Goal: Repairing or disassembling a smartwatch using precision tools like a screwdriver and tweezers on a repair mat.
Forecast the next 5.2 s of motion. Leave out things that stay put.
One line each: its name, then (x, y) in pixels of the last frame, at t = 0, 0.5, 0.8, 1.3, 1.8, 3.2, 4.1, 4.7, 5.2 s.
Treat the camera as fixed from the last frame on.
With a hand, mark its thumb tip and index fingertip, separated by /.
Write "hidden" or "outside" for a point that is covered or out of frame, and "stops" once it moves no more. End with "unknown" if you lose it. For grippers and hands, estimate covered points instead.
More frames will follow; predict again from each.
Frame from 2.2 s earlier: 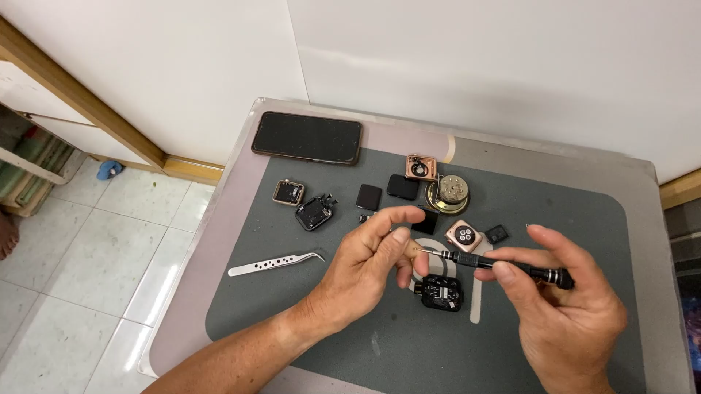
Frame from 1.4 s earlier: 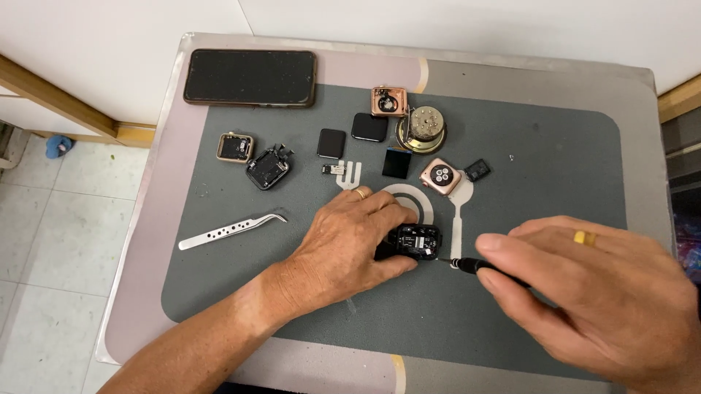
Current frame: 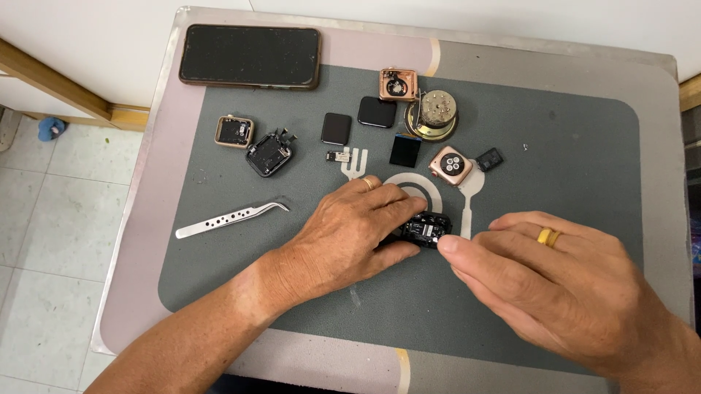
right hand: (455, 257)/(450, 242) (455, 256)/(446, 241) (442, 273)/(448, 237) (479, 244)/(446, 233) (453, 254)/(445, 228) (465, 256)/(438, 234) (467, 256)/(439, 241) (471, 251)/(444, 240) (473, 245)/(445, 230)

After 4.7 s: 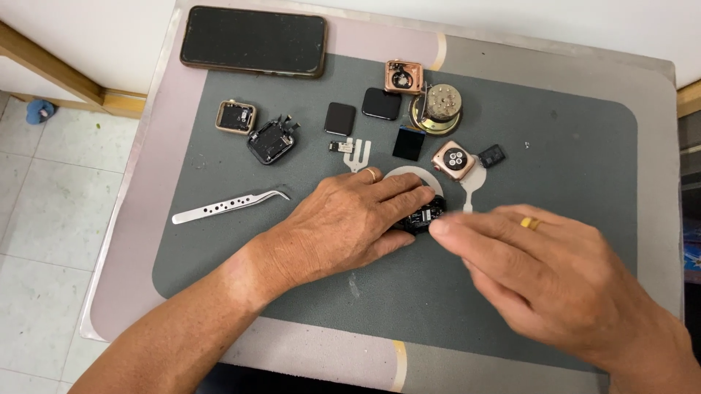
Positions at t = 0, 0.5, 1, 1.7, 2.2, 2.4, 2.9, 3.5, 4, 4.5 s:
right hand: (474, 242)/(449, 229) (476, 236)/(450, 219) (460, 233)/(446, 217) (468, 244)/(439, 230) (466, 230)/(456, 211) (462, 237)/(454, 207) (467, 243)/(442, 232) (470, 239)/(479, 238) (480, 237)/(445, 231) (476, 236)/(448, 228)

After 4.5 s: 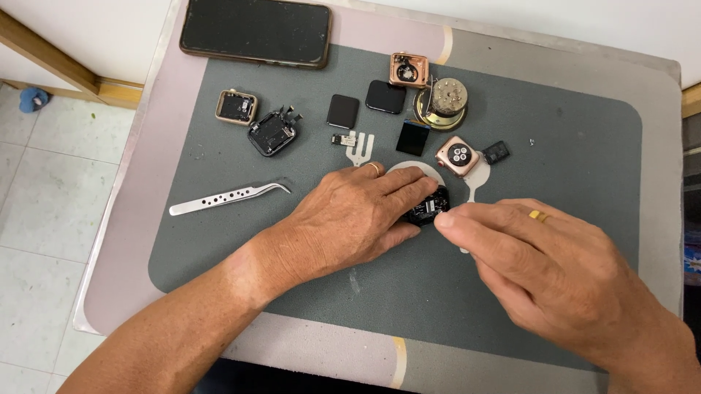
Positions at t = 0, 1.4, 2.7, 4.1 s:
right hand: (481, 233)/(454, 224) (459, 234)/(496, 247) (471, 235)/(460, 208) (473, 233)/(461, 203)

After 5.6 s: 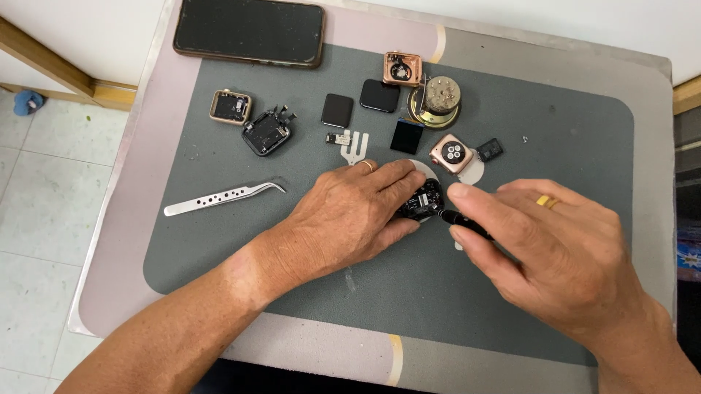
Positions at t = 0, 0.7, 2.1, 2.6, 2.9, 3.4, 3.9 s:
black precision screwdriver: (468, 224) (447, 221) (446, 220) (470, 223) (460, 225) (468, 223) hidden
right hand: (460, 215)/(463, 192) (470, 224)/(449, 202) (471, 227)/(451, 203) (465, 223)/(465, 198) (463, 229)/(456, 201) (465, 221)/(466, 200) (472, 228)/(449, 208)

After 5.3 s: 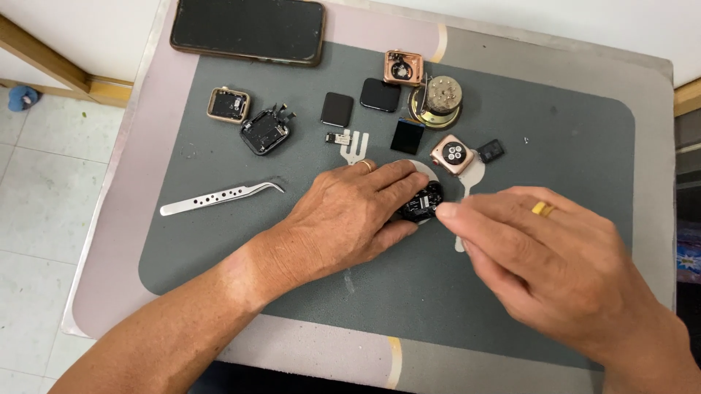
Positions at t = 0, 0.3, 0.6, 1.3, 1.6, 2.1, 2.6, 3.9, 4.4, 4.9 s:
black precision screwdriver: hidden (447, 220) (449, 221) (452, 222) (459, 225) (461, 225) (470, 224) (457, 226) stops
right hand: (480, 220)/(453, 211) (474, 219)/(456, 204) (467, 226)/(453, 211) (468, 233)/(456, 205) (468, 235)/(458, 194) (466, 234)/(461, 199) (472, 218)/(468, 198) (468, 229)/(461, 207) (477, 225)/(462, 204) (467, 230)/(462, 207)

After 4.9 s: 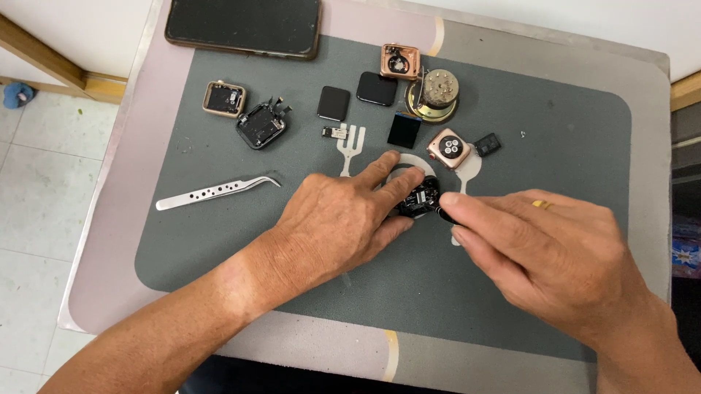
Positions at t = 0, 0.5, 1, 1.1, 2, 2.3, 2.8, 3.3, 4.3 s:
right hand: (460, 223)/(455, 199) (476, 224)/(448, 210) (460, 215)/(466, 197) (465, 212)/(456, 197) (473, 214)/(456, 194) (459, 219)/(459, 200) (471, 216)/(453, 196) (459, 219)/(456, 199) (458, 228)/(442, 210)

